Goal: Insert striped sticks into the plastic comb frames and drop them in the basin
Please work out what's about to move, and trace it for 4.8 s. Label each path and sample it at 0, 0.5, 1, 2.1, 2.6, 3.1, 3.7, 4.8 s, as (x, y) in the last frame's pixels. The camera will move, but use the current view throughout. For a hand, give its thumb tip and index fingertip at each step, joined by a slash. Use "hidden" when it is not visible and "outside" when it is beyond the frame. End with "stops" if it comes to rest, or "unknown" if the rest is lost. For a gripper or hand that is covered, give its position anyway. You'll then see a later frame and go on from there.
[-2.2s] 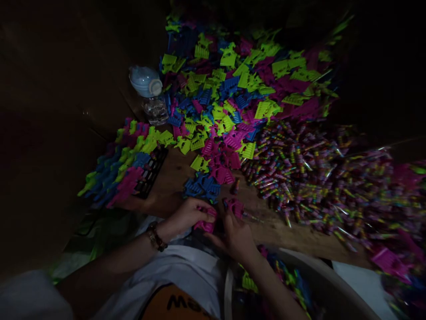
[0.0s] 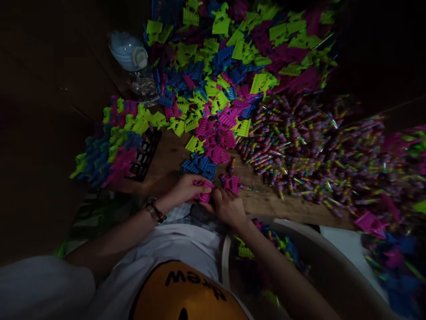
pink plastic comb frame: (203, 190) (231, 180) (231, 180) (231, 180) (231, 180) (231, 180) hidden hidden
blue plastic comb frame: hidden hidden (195, 157) (212, 173) hidden hidden (250, 162) (250, 162)
blue plastic comb frame: hidden hidden hidden hidden hidden (191, 154) (197, 151) (207, 169)
striped stick: hidden hidden hidden (236, 177) hidden hidden (266, 175) (266, 175)
striped stick: hidden hidden hidden hidden hidden hidden (222, 162) (227, 175)
left hand: (212, 190)/(212, 186) (193, 169)/(187, 154) (199, 157)/(193, 145) (217, 178)/(222, 173) (208, 162)/(207, 152) (194, 159)/(190, 145) (205, 151)/(203, 148) (217, 161)/(215, 158)
right hand: (201, 201)/(213, 198) (235, 190)/(242, 182) (238, 166)/(227, 162) (237, 185)/(232, 181) (255, 168)/(252, 164) (262, 163)/(258, 156) (225, 164)/(220, 162) (230, 176)/(225, 175)

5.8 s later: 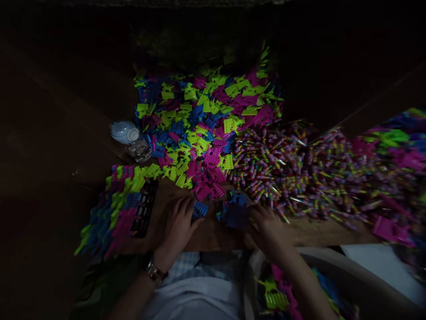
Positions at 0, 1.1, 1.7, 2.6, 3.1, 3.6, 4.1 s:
blue plastic comb frame: (199, 210) (201, 214) (201, 225) (229, 211) stops
pink plastic comb frame: hidden hidden hidden (202, 191) (201, 194) (206, 205) (207, 211)
striped stick: hidden (220, 212) (221, 229) (247, 218) hidden hidden hidden
striped stick: hidden hidden hidden hidden (237, 194) (230, 213) (222, 214)
left hand: (199, 216)/(196, 200) (207, 211)/(203, 206) (209, 218)/(208, 213) (200, 197)/(203, 184) (206, 198)/(205, 186) (213, 211)/(208, 197) (213, 219)/(215, 208)
right hand: (244, 217)/(243, 218) (226, 214)/(222, 209) (222, 228)/(220, 225) (266, 203)/(255, 194) (240, 207)/(231, 199) (228, 217)/(227, 210) (228, 223)/(222, 217)

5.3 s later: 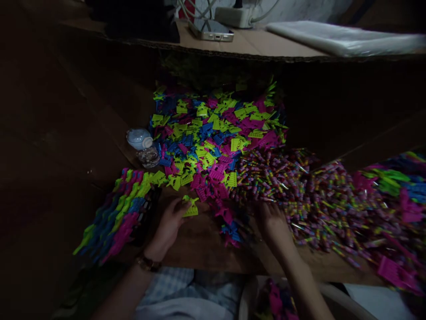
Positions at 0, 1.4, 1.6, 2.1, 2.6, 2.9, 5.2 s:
blue plastic comb frame: (231, 232) (231, 232) (231, 232) (241, 227) hidden hidden hidden
neon green plastic comb frame: (190, 207) (215, 237) (213, 234) (240, 242) outside hidden hidden
left hand: (194, 205)/(190, 199) (221, 236)/(215, 223) (216, 236)/(211, 222) (225, 243)/(235, 217) outside/(284, 300) (261, 259)/(258, 235) unknown
right hand: (257, 210)/(252, 207) (234, 246)/(229, 242) (228, 246)/(224, 241) (255, 244)/(250, 240) (296, 303)/(281, 298) (305, 265)/(292, 252) unknown

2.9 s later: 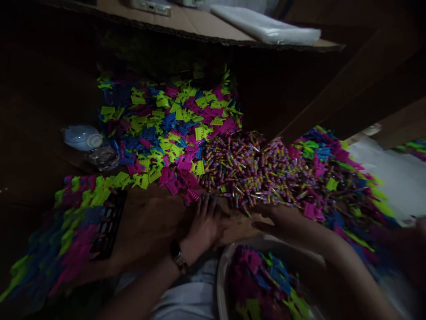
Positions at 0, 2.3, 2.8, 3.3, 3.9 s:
white plastic basin: (283, 284) hidden outside (286, 280) (286, 280)
pink plastic comb frame: hidden hidden hidden (192, 196) (191, 210)
right hand: (260, 226)/(251, 219) outside unknown

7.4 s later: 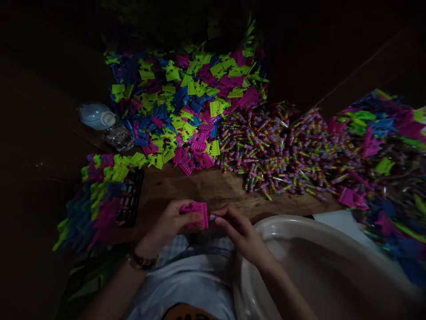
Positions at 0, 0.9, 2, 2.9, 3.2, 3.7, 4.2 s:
pink plastic comb frame: (196, 215) (199, 227) (204, 226) (209, 203) (209, 203) hidden hidden
pink plastic comb frame: hidden hidden hidden (191, 163) (203, 179) (204, 196) (203, 203)
striped stick: (213, 218) (220, 233) (222, 229) (228, 206) hidden hidden hidden
striped stick: hidden hidden hidden (239, 177) (220, 189) (221, 202) (218, 210)
left hand: (205, 215)/(202, 215) (211, 238)/(220, 224) (211, 217)/(217, 209) (195, 167)/(189, 164) (211, 181)/(207, 174) (211, 194)/(208, 180) (209, 202)/(207, 189)
right hand: (215, 218)/(210, 218) (226, 243)/(221, 240) (226, 228)/(222, 231) (238, 181)/(234, 174) (221, 191)/(213, 183) (221, 204)/(218, 201) (221, 212)/(217, 210)

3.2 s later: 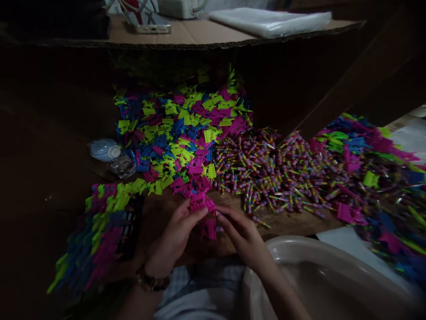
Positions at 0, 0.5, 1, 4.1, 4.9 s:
pink plastic comb frame: (201, 204) (203, 221) (202, 229) (192, 231) (200, 229)
striped stick: (217, 213) (219, 227) (217, 236) hidden (214, 232)
left hand: (208, 206)/(204, 199) (209, 219)/(206, 205) (208, 228)/(206, 214) (188, 226)/(189, 218) (206, 232)/(208, 221)
right hand: (218, 216)/(211, 207) (218, 229)/(216, 226) (220, 237)/(216, 235) (199, 228)/(199, 215) (217, 236)/(211, 231)

